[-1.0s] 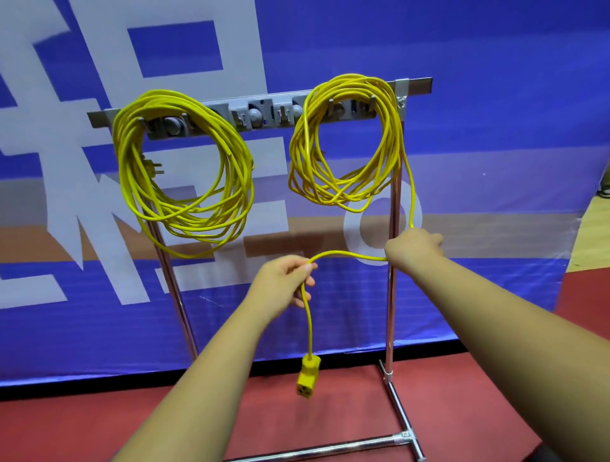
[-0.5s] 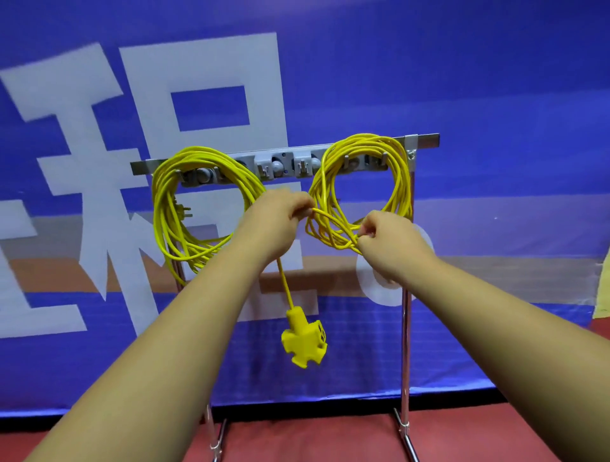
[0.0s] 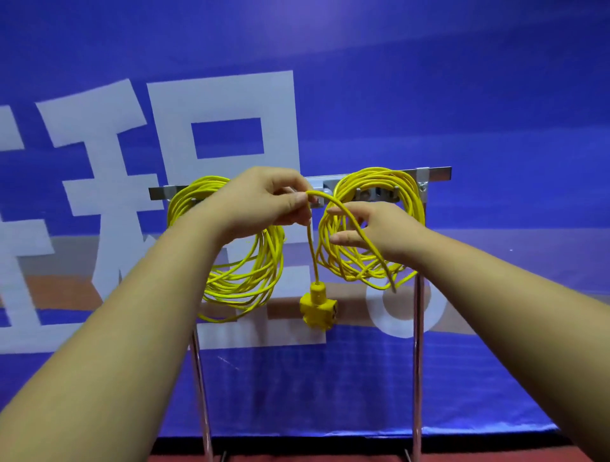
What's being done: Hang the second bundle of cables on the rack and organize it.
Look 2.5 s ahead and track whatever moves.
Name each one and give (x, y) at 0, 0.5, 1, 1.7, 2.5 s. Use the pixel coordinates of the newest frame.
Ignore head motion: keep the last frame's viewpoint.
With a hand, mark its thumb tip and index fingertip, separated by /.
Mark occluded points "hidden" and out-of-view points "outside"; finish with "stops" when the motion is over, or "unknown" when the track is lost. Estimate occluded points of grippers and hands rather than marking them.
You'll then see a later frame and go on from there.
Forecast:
coiled yellow extension cord with socket: (367, 252) (360, 256) (347, 248) (375, 230) (374, 229)
left hand: (302, 196)/(310, 203) (298, 180)/(309, 174) (292, 166)/(300, 179) (347, 164)/(344, 163) (334, 193)/(342, 183)
right hand: (330, 237)/(329, 212) (313, 227)/(317, 236) (326, 141)/(324, 144) (418, 152)/(415, 151) (429, 209)/(414, 185)

